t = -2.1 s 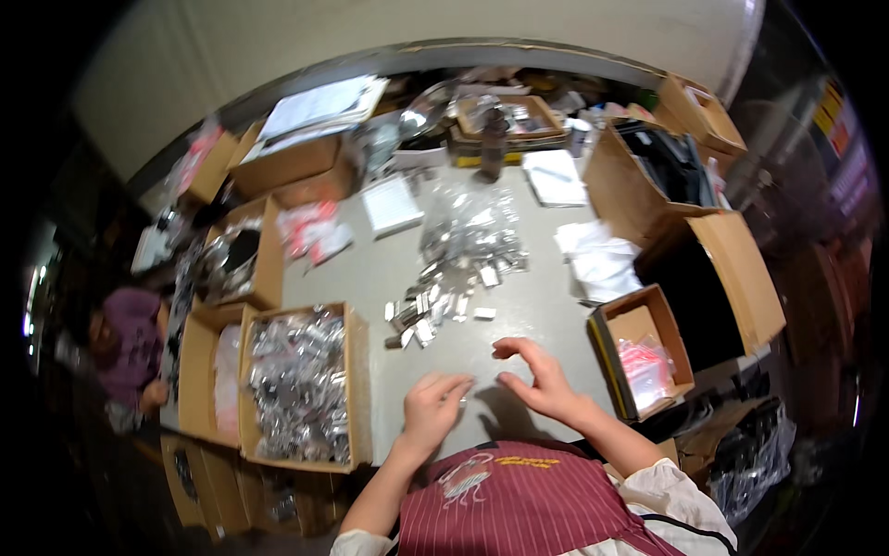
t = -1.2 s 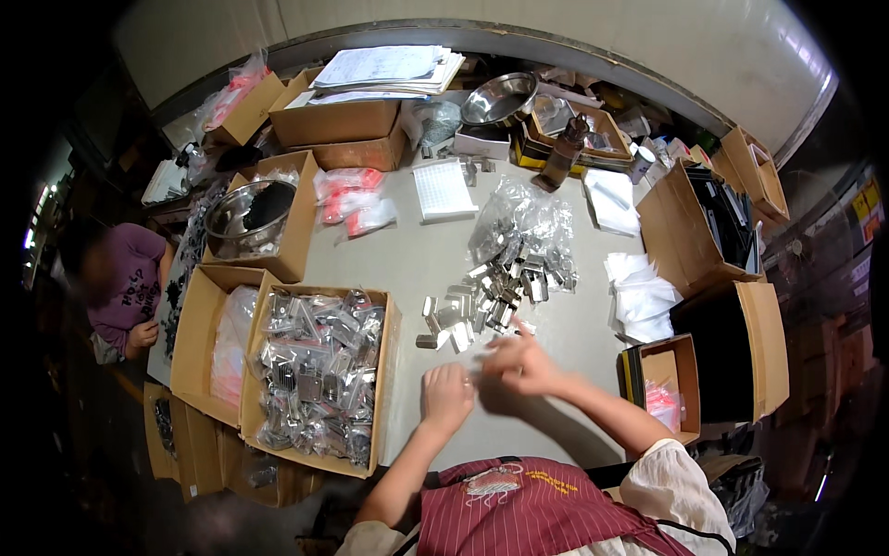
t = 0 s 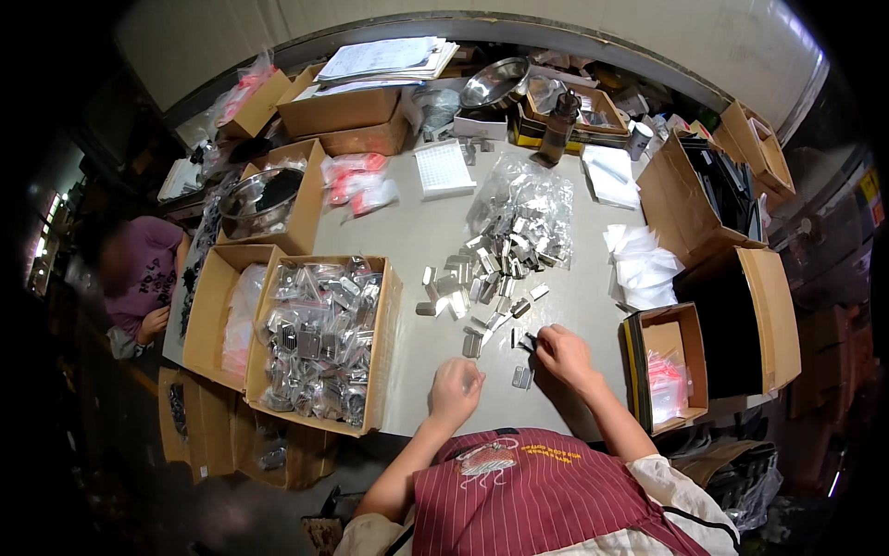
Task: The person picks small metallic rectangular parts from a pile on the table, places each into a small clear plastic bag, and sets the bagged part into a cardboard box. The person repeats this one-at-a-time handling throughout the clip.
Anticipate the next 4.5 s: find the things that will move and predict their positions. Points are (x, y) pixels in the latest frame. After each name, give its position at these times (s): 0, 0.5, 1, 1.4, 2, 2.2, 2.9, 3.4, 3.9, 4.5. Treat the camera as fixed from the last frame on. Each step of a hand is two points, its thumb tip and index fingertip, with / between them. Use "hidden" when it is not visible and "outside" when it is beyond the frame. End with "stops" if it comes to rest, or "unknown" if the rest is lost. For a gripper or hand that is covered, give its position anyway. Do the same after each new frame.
small clear plastic zip bag: (471, 378) (484, 376) (477, 388) (494, 392) (495, 394) (491, 395) (471, 383) (479, 385) (464, 383) (484, 398)
small rectangular metal part: (522, 377) (508, 377) (496, 368) (502, 369) (500, 370) (500, 376) (488, 361) (489, 365) (477, 361) (504, 371)
small rectangular metal part: (528, 342) (523, 383) (521, 380) (510, 373) hidden hidden hidden hidden hidden hidden
small rectangular metal part: (513, 338) (513, 338) (513, 338) (513, 338) (513, 338) (513, 338) (507, 363) hidden hidden hidden
small rectangular metal part: (521, 307) (521, 307) (521, 307) (521, 307) (521, 307) (521, 307) (521, 307) (521, 307) (516, 313) (532, 378)
left hand: (475, 380)/(472, 372) (507, 390)/(497, 385) (501, 385)/(486, 377) (507, 384)/(499, 359) (504, 384)/(495, 373) (503, 392)/(494, 376) (496, 379)/(486, 366) (497, 379)/(486, 369) (485, 372)/(473, 371) (509, 390)/(498, 384)
right hand: (539, 351)/(546, 346) (533, 379)/(524, 367) (527, 367)/(526, 372) (514, 366)/(512, 370) (517, 365)/(512, 365) (516, 373)/(508, 372) (514, 357)/(509, 363) (511, 355)/(505, 360) (519, 313)/(533, 314) (529, 360)/(521, 343)

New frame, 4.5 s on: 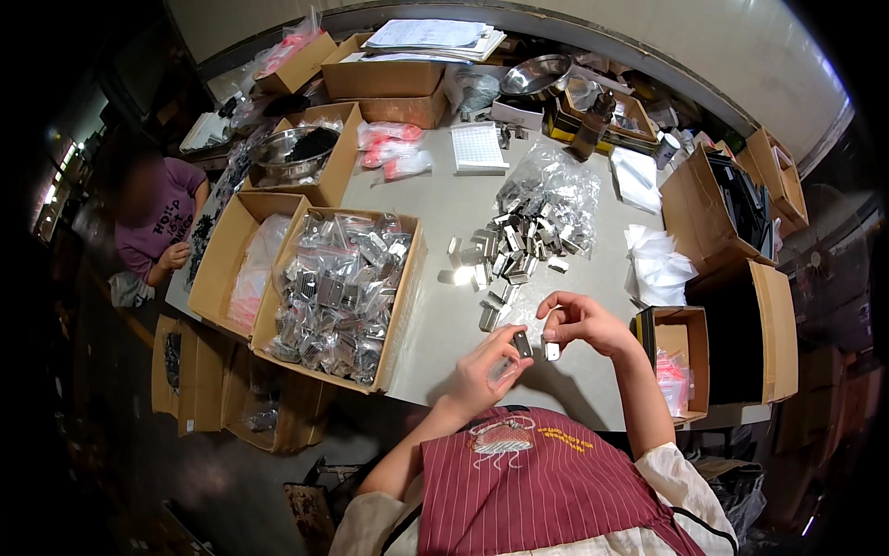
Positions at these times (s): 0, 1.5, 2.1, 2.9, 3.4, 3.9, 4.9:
small clear plastic zip bag: (500, 367) (496, 369) (464, 352) (475, 359) (480, 352) (480, 348) (478, 358)
small rectangular metal part: (521, 343) (510, 346) (479, 336) (490, 335) (496, 331) (494, 333) (492, 340)
small rectangular metal part: (551, 350) (519, 342) hidden hidden hidden hidden hidden
small rectangular metal part: hidden hidden (526, 288) (519, 331) (518, 329) (509, 327) hidden
left hand: (525, 362)/(515, 354) (519, 361)/(510, 333) (488, 345)/(478, 349) (498, 350)/(487, 333) (503, 341)/(495, 337) (503, 340)/(491, 343) (500, 350)/(493, 339)
right hand: (548, 334)/(541, 318) (526, 326)/(515, 319) (535, 306)/(538, 302) (536, 331)/(535, 337) (533, 339)/(532, 340) (517, 343)/(519, 341) (536, 359)/(545, 351)

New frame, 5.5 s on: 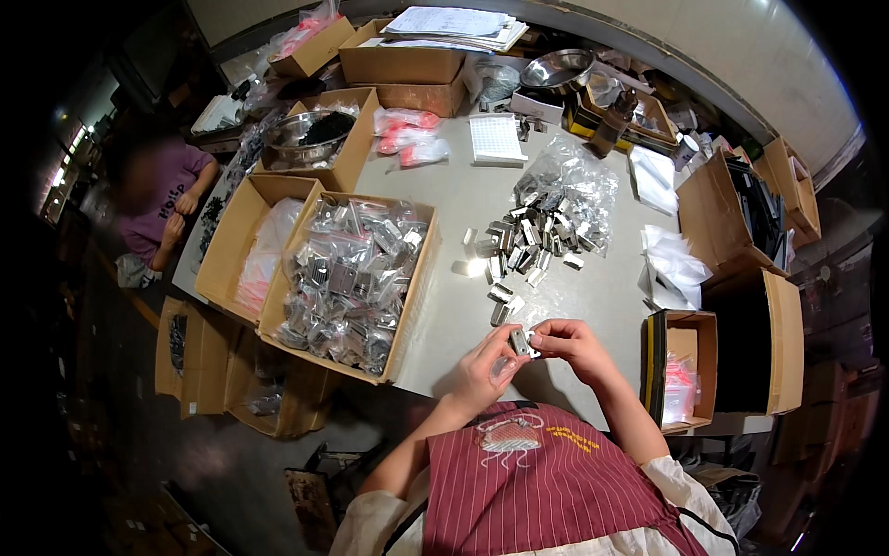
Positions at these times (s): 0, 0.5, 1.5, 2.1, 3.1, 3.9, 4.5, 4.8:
small clear plastic zip bag: (500, 366) (482, 358) (461, 356) (488, 363) hidden hidden (482, 372) (484, 374)
small rectangular metal part: (518, 341) (497, 343) (478, 341) (500, 337) hidden hidden (510, 352) (509, 350)
small rectangular metal part: (515, 304) (512, 304) (504, 315) (514, 334) hidden hidden hidden hidden
small rectangular metal part: (499, 314) (499, 314) (493, 315) (507, 336) hidden hidden hidden hidden
left hand: (522, 358)/(517, 327) (505, 354)/(494, 342) (487, 350)/(476, 354) (510, 351)/(496, 324) (479, 339)/(474, 348) (501, 342)/(501, 346) (503, 342)/(499, 342) (499, 342)/(494, 343)
right hand: (537, 339)/(533, 343) (523, 316)/(523, 305) (518, 322)/(510, 309) (522, 329)/(519, 338) (518, 330)/(513, 316) (524, 353)/(520, 344) stops

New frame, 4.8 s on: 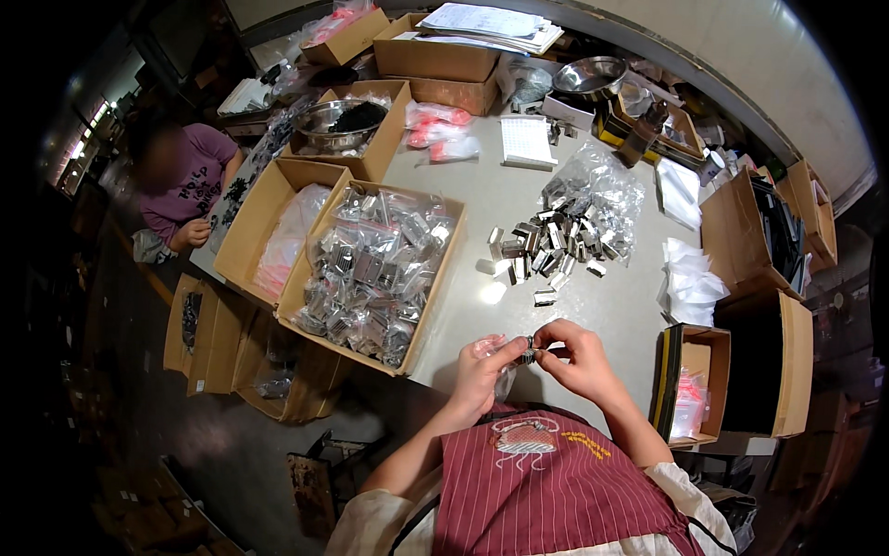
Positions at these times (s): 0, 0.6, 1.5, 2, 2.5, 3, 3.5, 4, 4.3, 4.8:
small clear plastic zip bag: (501, 374) (503, 375) (495, 352) (506, 355) (517, 355) (521, 366) (520, 371) (513, 376) (517, 372) (520, 380)
left hand: (520, 343)/(514, 343) (519, 340)/(518, 351) (506, 349)/(497, 340) (515, 359)/(508, 347) (527, 363)/(523, 350) (542, 387)/(546, 378) (538, 387)/(547, 376) (504, 332)/(540, 348) (493, 318)/(539, 342) (495, 317)/(539, 335)
right hand: (541, 355)/(539, 345) (532, 365)/(539, 346) (548, 357)/(543, 343) (530, 361)/(527, 341) (526, 362)/(526, 342) (533, 358)/(530, 348) (527, 360)/(526, 351) (535, 372)/(528, 353) (527, 372)/(523, 356) (527, 370)/(527, 355)

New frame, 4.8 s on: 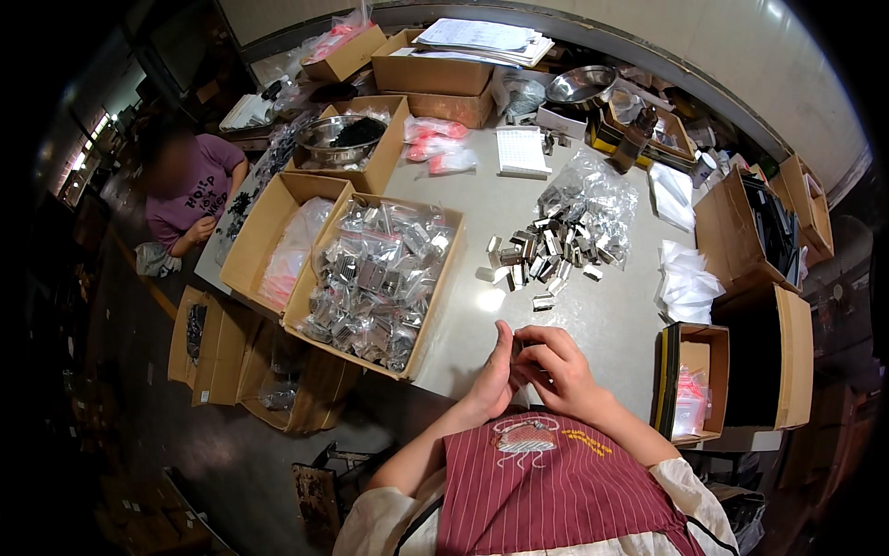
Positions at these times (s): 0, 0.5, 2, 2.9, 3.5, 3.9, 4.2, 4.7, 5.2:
small clear plastic zip bag: (521, 381) (516, 390) (503, 359) hidden hidden hidden hidden hidden hidden
left hand: (496, 321)/(538, 337) (492, 325)/(531, 342) (494, 350)/(493, 350) (383, 282)/(391, 280) (538, 327)/(542, 316) (546, 355)/(552, 340) (545, 355)/(551, 344) (547, 361)/(551, 352) (566, 358)/(572, 338)
right hand: (528, 371)/(527, 356) (520, 370)/(517, 361) (510, 357)/(511, 350) (679, 360)/(684, 357) (699, 353)/(696, 350) (676, 368)/(681, 365) (670, 367)/(680, 368) (674, 372)/(680, 370) (694, 350)/(696, 337)

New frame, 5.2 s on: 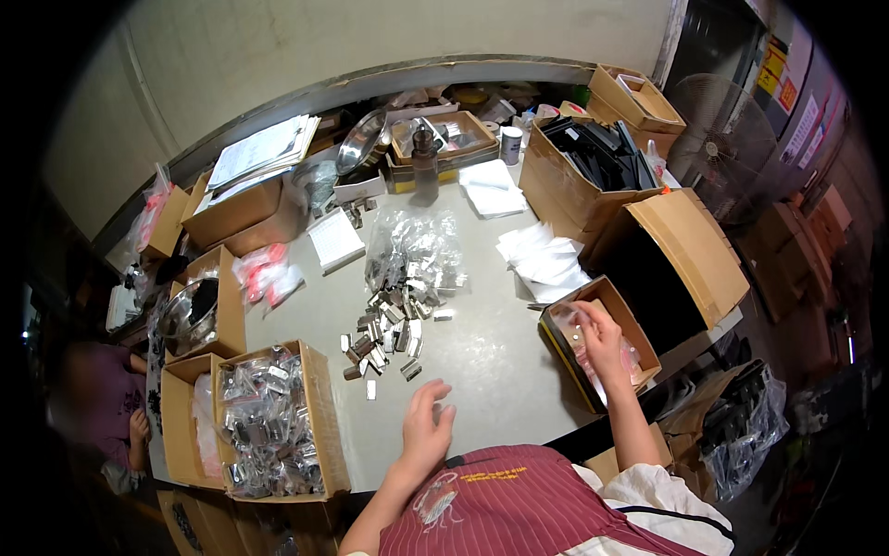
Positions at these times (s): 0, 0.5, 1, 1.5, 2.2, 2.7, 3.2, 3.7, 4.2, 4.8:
small clear plastic zip bag: (569, 322) (462, 401) (439, 408) (422, 415) (402, 425) (391, 422) (378, 424) (378, 433) (377, 431) (410, 434)
small rectangular metal part: (411, 370) (411, 370) (411, 370) (411, 370) (411, 370) (411, 370) (406, 403) (407, 411) stops
left hand: (453, 407)/(447, 387) (443, 402)/(447, 395) (443, 410)/(432, 410) (423, 421)/(412, 401) (406, 421)/(395, 415) (410, 415)/(403, 416) (389, 414)/(382, 415) (391, 417)/(384, 421) (396, 419)/(387, 426) (421, 424)/(403, 410)
right hand: (576, 321)/(573, 308) (476, 412)/(462, 379) (464, 410)/(447, 388) (463, 433)/(436, 427) (434, 349)/(422, 344) (423, 404)/(413, 400) (420, 390)/(409, 388) (408, 407)/(394, 398) (418, 410)/(399, 399) (419, 405)/(415, 403)

